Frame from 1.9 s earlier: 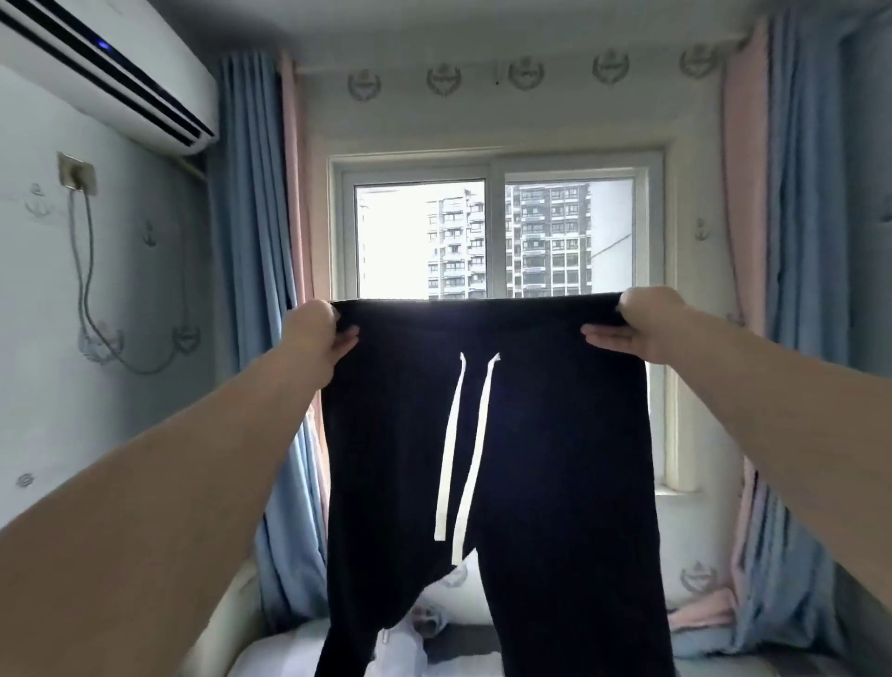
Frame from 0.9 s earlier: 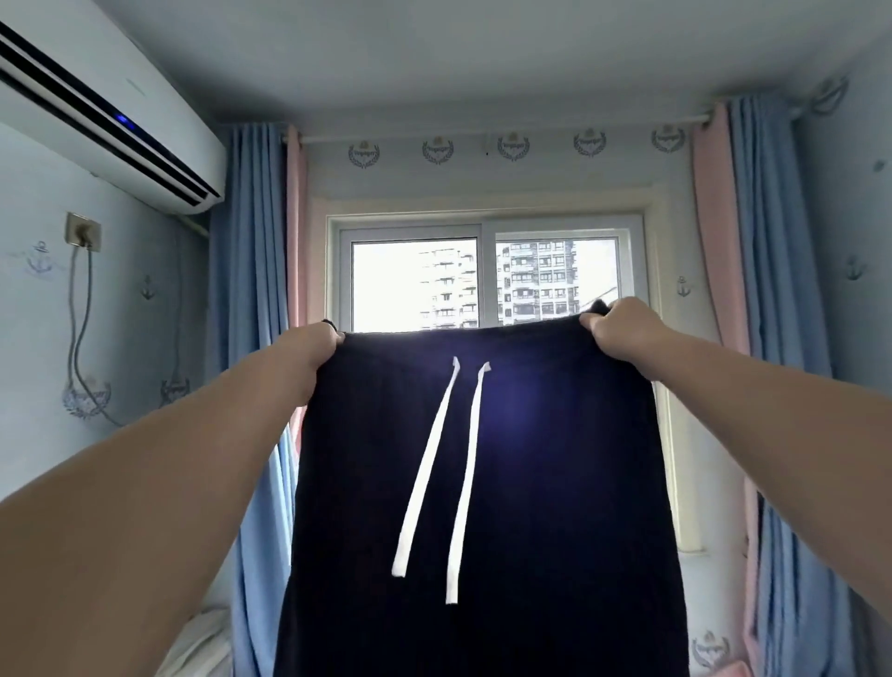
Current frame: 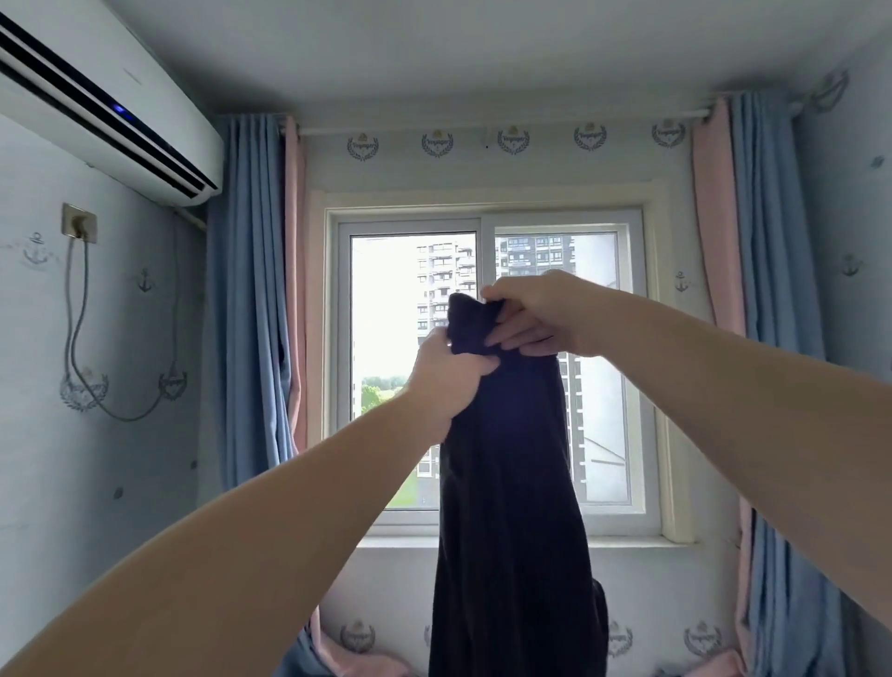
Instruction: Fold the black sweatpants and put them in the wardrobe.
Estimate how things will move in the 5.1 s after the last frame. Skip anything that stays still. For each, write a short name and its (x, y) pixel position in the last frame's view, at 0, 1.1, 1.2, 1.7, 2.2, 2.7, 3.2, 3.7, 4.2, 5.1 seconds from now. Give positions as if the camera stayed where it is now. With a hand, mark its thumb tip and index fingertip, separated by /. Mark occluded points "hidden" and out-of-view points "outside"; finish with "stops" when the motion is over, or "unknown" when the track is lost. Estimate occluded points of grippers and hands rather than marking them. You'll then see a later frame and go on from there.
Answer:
black sweatpants with white drawstring: (513, 503) (349, 523) (342, 540) outside outside outside outside outside stops
left hand: (499, 364)/(486, 340) (275, 301)/(275, 284) (254, 289)/(255, 270) (77, 184)/(115, 181) outside/(0, 391) outside outside outside outside unknown
right hand: (478, 296)/(489, 321) (403, 341)/(417, 344) (407, 333)/(418, 336) (514, 295)/(508, 323) (493, 504)/(490, 516) outside outside outside outside unknown

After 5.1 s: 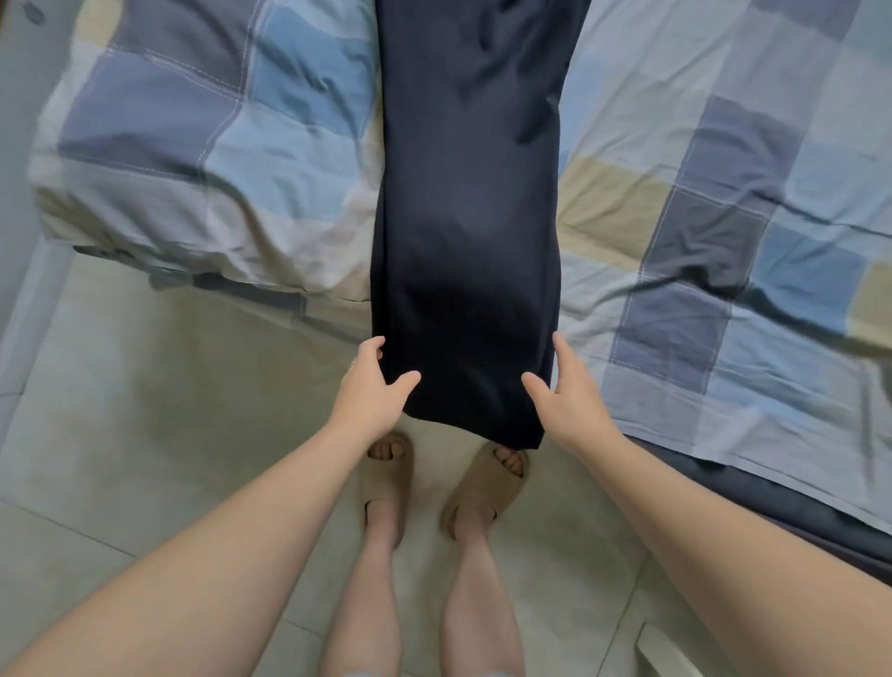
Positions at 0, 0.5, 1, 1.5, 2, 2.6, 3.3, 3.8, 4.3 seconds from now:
black sweatpants with white drawstring: (471, 181) (474, 228) (482, 233) (475, 245) (456, 189) (407, 373) (440, 243) (455, 204) (466, 254)
left hand: (414, 368)/(381, 334) (383, 356)/(382, 354) (406, 361)/(391, 355) (356, 408)/(363, 425) (198, 542)/(220, 551) outside outside/(37, 449) outside outside
right hand: (528, 371)/(555, 330) (508, 358)/(509, 360) (477, 358)/(484, 344) (470, 448)/(485, 445) (442, 622)/(455, 602) outside (460, 610)/(462, 626) outside outside

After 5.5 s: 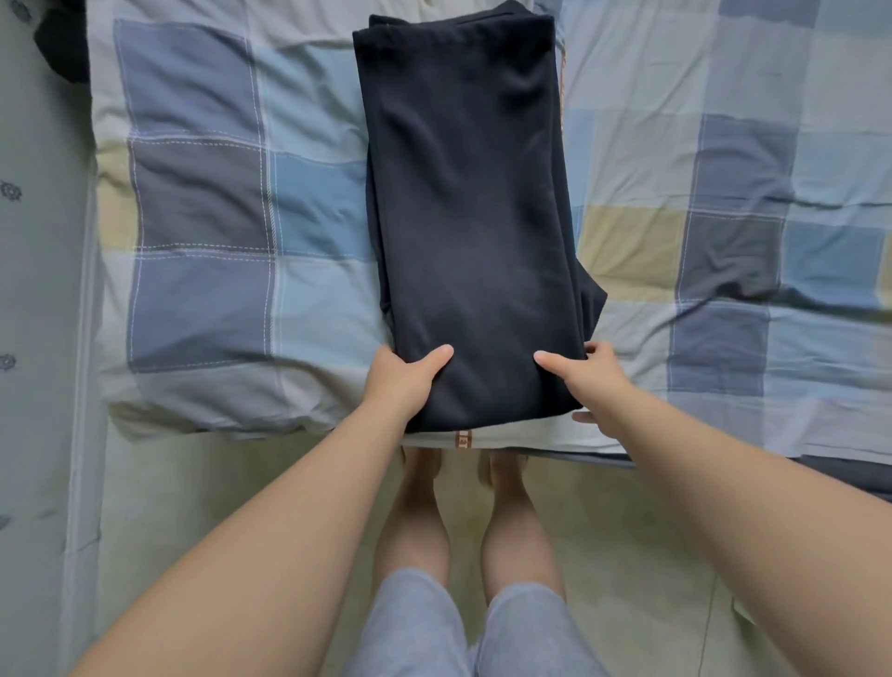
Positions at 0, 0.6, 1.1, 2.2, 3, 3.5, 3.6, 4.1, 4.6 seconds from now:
black sweatpants with white drawstring: (471, 223) (469, 289) (467, 319) (454, 207) (471, 219) (553, 286) (569, 300) (865, 410) hidden
left hand: (447, 344)/(409, 351) (432, 434)/(407, 437) (386, 441)/(360, 435) (432, 250)/(399, 178) (438, 192)/(446, 209) (510, 189)/(527, 253) (528, 204)/(536, 273) (798, 255)/(731, 44) unknown
right hand: (535, 353)/(576, 352) (536, 438)/(563, 438) (581, 428)/(602, 423) (500, 242)/(527, 191) (540, 186)/(538, 197) (679, 198)/(616, 249) (735, 227)/(667, 271) unknown

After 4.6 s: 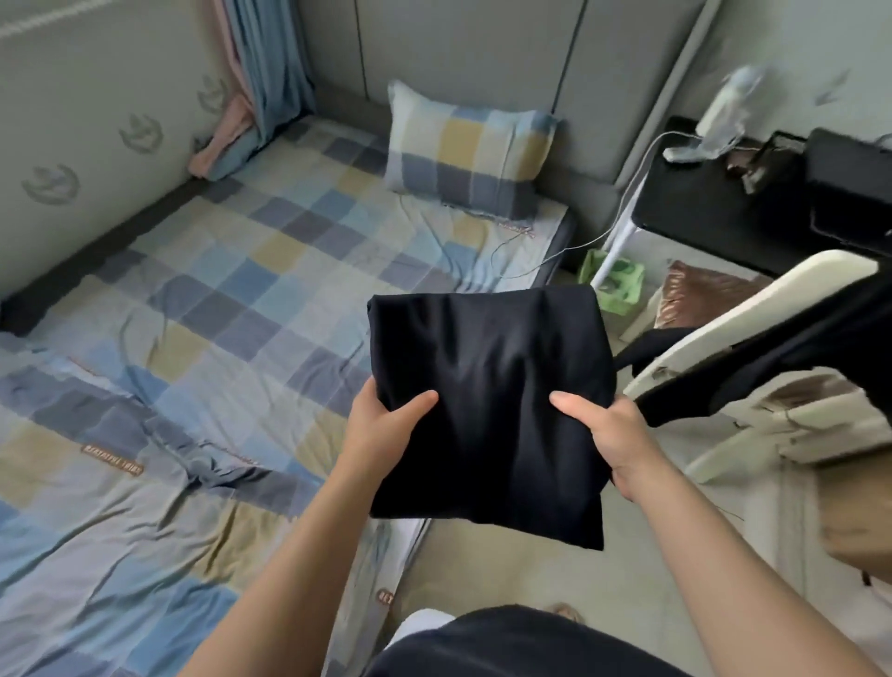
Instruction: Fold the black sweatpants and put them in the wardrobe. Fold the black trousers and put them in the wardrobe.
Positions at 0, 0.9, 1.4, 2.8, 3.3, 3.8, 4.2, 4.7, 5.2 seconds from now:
black sweatpants with white drawstring: (491, 412) outside outside outside outside outside stops
left hand: (434, 394)/(417, 375) outside outside outside outside outside outside outside outside
right hand: (550, 399)/(552, 390) outside outside outside outside outside outside outside outside

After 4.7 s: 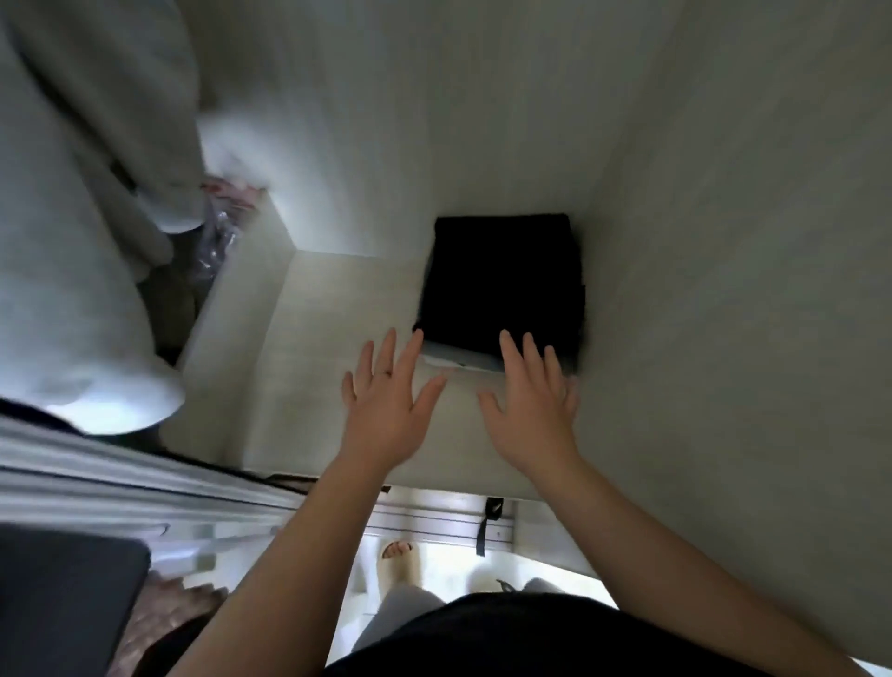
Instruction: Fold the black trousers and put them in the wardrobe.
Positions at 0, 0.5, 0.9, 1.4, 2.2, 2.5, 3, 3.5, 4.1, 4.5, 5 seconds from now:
black trousers with button and zipper: (174, 646) (174, 646) (174, 646) outside outside outside hidden hidden hidden hidden hidden
left hand: (436, 373)/(415, 330) (283, 622)/(223, 587) outside outside unknown
right hand: (484, 386)/(508, 329) (363, 603)/(348, 517) outside outside unknown

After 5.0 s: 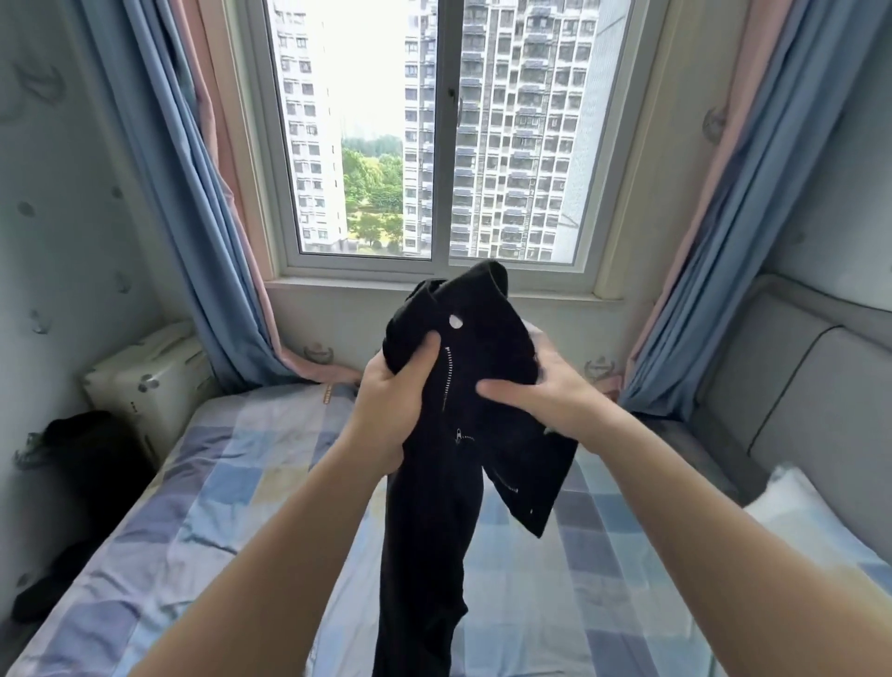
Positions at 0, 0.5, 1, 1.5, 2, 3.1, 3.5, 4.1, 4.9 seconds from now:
black trousers with button and zipper: (453, 447) (485, 498) (517, 502) (468, 475) (470, 446) (426, 173) (436, 197) (441, 222) (429, 191)
left hand: (436, 334)/(448, 341) (468, 392)/(459, 304) (504, 412)/(491, 403) (384, 368)/(394, 354) (271, 341)/(277, 350) outside outside outside outside
right hand: (474, 388)/(500, 326) (493, 355)/(485, 356) (540, 357)/(505, 363) (607, 339)/(594, 337) (675, 324)/(668, 316) outside outside/(691, 10) outside outside

